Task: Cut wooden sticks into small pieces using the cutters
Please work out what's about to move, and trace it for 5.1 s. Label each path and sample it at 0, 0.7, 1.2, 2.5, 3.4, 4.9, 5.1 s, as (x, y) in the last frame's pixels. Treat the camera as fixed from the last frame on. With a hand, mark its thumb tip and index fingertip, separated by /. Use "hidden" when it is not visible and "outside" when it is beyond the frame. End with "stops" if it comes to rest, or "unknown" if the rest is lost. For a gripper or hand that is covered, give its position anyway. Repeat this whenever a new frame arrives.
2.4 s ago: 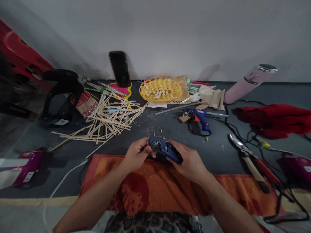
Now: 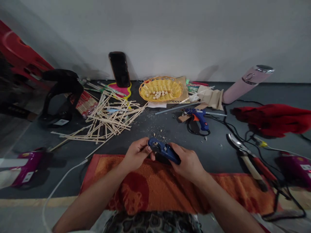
left hand: (154, 146)/(153, 152) (156, 145)/(155, 150) (154, 146)/(152, 151) (155, 154)/(152, 158) (155, 147)/(153, 151) (156, 150)/(153, 153) (155, 151)/(154, 156)

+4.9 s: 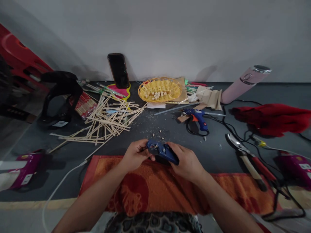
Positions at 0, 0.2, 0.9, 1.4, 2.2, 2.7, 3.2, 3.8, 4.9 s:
blue pipe cutter: (163, 151) (163, 153) (164, 153) (164, 150) (163, 151) (164, 150) (163, 152) (163, 152) (186, 141)
short wooden stick: (147, 148) (147, 151) (148, 150) (147, 147) (147, 147) (147, 146) (147, 149) (147, 147) (148, 139)
left hand: (155, 151)/(153, 154) (154, 152)/(153, 156) (155, 151)/(153, 157) (154, 150)/(149, 152) (154, 148)/(151, 153) (154, 147)/(152, 152) (153, 150)/(152, 153) (154, 148)/(152, 153) (150, 140)/(151, 141)
right hand: (172, 159)/(166, 144) (174, 160)/(166, 145) (173, 160)/(166, 144) (172, 158)/(167, 144) (172, 160)/(167, 150) (172, 159)/(166, 145) (174, 160)/(167, 146) (168, 160)/(165, 150) (181, 140)/(180, 130)

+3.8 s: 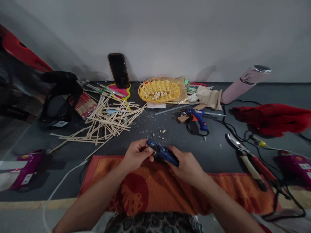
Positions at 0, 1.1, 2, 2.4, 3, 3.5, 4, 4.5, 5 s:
blue pipe cutter: (163, 151) (186, 142) (186, 139) stops
short wooden stick: (147, 146) (148, 139) (147, 140) (150, 146) (150, 145) (152, 148) stops
left hand: (154, 148)/(152, 153) (150, 140)/(151, 140) (151, 142)/(152, 144) (158, 148)/(160, 153) (158, 147)/(159, 151) (159, 149)/(158, 152) (158, 149)/(157, 150) (158, 150)/(158, 149) (157, 149)/(158, 151)
right hand: (168, 159)/(165, 150) (181, 139)/(180, 130) (161, 128)/(160, 128) (162, 150)/(158, 138) (163, 150)/(159, 142) (163, 151)/(159, 152) stops

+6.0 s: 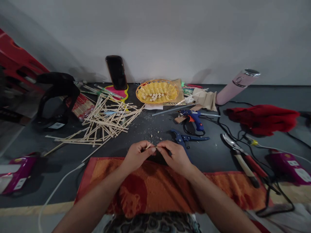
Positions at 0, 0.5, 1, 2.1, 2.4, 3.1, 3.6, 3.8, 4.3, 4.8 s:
blue pipe cutter: (182, 140) (182, 140) (184, 144) (205, 143) (203, 140) stops
short wooden stick: (149, 146) (146, 138) (148, 139) (147, 137) (148, 139) (152, 143) (155, 148) stops
left hand: (155, 148)/(155, 150) (146, 139)/(150, 136) (148, 141)/(151, 139) (147, 140)/(149, 136) (148, 141)/(150, 140) (152, 143)/(154, 144) (155, 150)/(157, 149) (155, 149)/(157, 149) (153, 150)/(156, 151) (151, 150)/(156, 151)
right hand: (161, 147)/(158, 148) (167, 145)/(162, 144) (187, 159)/(189, 153) (208, 153)/(210, 146) (173, 146)/(166, 141) (162, 147)/(159, 148) (161, 150)/(159, 146) (161, 149)/(158, 147) (161, 150)/(157, 150) (159, 150)/(158, 152)

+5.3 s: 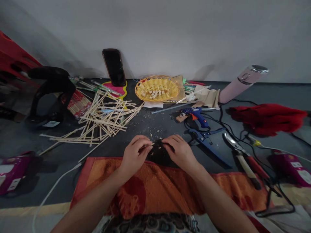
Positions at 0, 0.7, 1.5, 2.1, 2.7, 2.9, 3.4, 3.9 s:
short wooden stick: (151, 144) (155, 148) (156, 150) (156, 150) (156, 150) (156, 150) (156, 151) (154, 147)
left hand: (150, 146)/(152, 145) (154, 149)/(157, 150) (156, 151)/(158, 152) (155, 152)/(156, 153) (155, 153)/(156, 154) (154, 152)/(156, 154) (154, 153)/(156, 154) (153, 149)/(154, 151)
right hand: (167, 144)/(162, 143) (162, 150)/(160, 149) (161, 152)/(158, 153) (162, 152)/(160, 152) (161, 152)/(159, 152) (161, 152)/(158, 152) (161, 152)/(158, 152) (163, 149)/(161, 149)

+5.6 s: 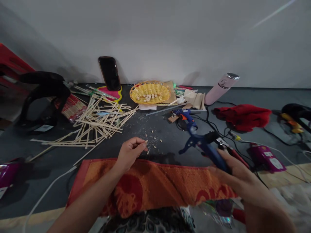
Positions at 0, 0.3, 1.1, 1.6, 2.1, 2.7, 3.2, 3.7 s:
blue pipe cutter: (202, 142) (185, 145) (157, 148) (155, 147) (155, 148) stops
left hand: (146, 143)/(146, 146) (146, 143)/(146, 145) (144, 143)/(143, 146) (144, 144)/(136, 149) (144, 145)/(139, 147) (144, 145)/(139, 148) (145, 146)/(140, 147) (146, 148)/(145, 151)
right hand: (206, 166)/(202, 147) (187, 163)/(184, 144) (166, 159)/(164, 140) (165, 157)/(162, 139) (166, 158)/(161, 141) (165, 160)/(160, 145) stops

